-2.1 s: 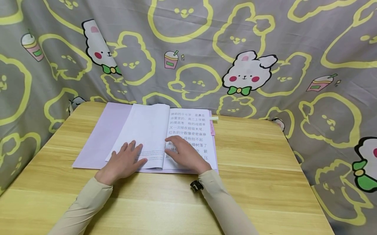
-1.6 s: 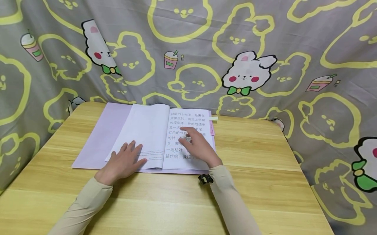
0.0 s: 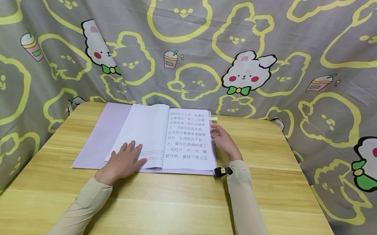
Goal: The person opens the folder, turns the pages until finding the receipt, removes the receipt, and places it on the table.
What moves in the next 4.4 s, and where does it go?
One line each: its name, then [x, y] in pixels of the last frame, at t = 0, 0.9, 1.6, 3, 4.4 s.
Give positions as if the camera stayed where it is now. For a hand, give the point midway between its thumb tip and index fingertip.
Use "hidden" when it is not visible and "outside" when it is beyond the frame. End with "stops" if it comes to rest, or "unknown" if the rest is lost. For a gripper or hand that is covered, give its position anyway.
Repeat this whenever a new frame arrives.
right hand: [212, 129] [210, 130] [208, 128] [198, 127] [189, 130]

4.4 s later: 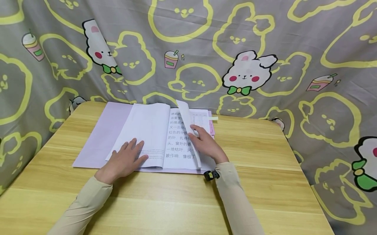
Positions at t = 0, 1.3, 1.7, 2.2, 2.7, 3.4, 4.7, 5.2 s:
white page with large Chinese text: [186, 134] [176, 136] [174, 135] [168, 135] [163, 135] [156, 135] [148, 133] [146, 134]
right hand: [189, 130] [180, 136] [178, 137] [176, 139] [173, 141] [168, 144] [161, 151] [162, 151]

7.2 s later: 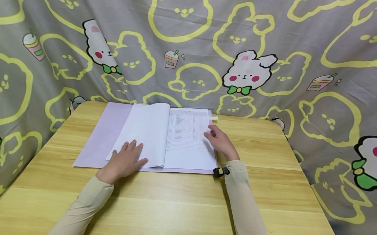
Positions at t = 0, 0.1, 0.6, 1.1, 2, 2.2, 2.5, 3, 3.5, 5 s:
white page with printed table: [189, 137] [189, 137] [189, 137] [189, 137] [189, 136] [189, 136] [188, 136] [187, 135] [187, 135] [179, 134]
right hand: [207, 130] [207, 130] [205, 133] [205, 131] [206, 126] [205, 126] [204, 127] [198, 129] [192, 128] [182, 133]

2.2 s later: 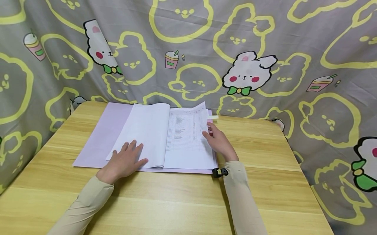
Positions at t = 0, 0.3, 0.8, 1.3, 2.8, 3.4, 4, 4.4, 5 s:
white page with printed table: [189, 136] [188, 137] [188, 135] [187, 135] [180, 134] [174, 136] [164, 136] [159, 136] [150, 134]
right hand: [206, 127] [204, 128] [198, 129] [192, 128] [182, 133] [178, 137] [173, 140] [169, 142] [164, 147]

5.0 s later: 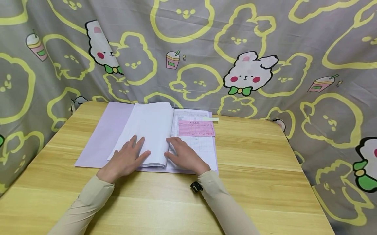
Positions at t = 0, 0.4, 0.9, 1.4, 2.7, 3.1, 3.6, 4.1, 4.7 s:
pink receipt: [197, 129] [197, 129] [197, 129] [197, 129] [198, 128] [202, 128] [206, 127] [215, 127] [225, 129]
right hand: [165, 147] [163, 149] [168, 146] [206, 127] [216, 133] [220, 132] [225, 131] [235, 131] [244, 133]

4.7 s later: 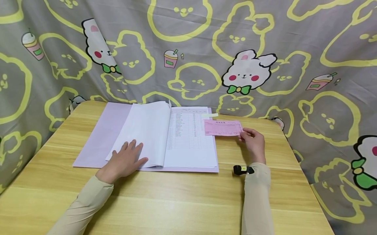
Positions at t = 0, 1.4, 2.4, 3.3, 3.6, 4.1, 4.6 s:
pink receipt: [223, 128] [234, 134] [230, 133] [233, 134] stops
left hand: [144, 152] [144, 152] [131, 145] [82, 135] [80, 138] [79, 131] [78, 118]
right hand: [243, 132] [254, 138] [231, 132] [217, 165] [216, 167] stops

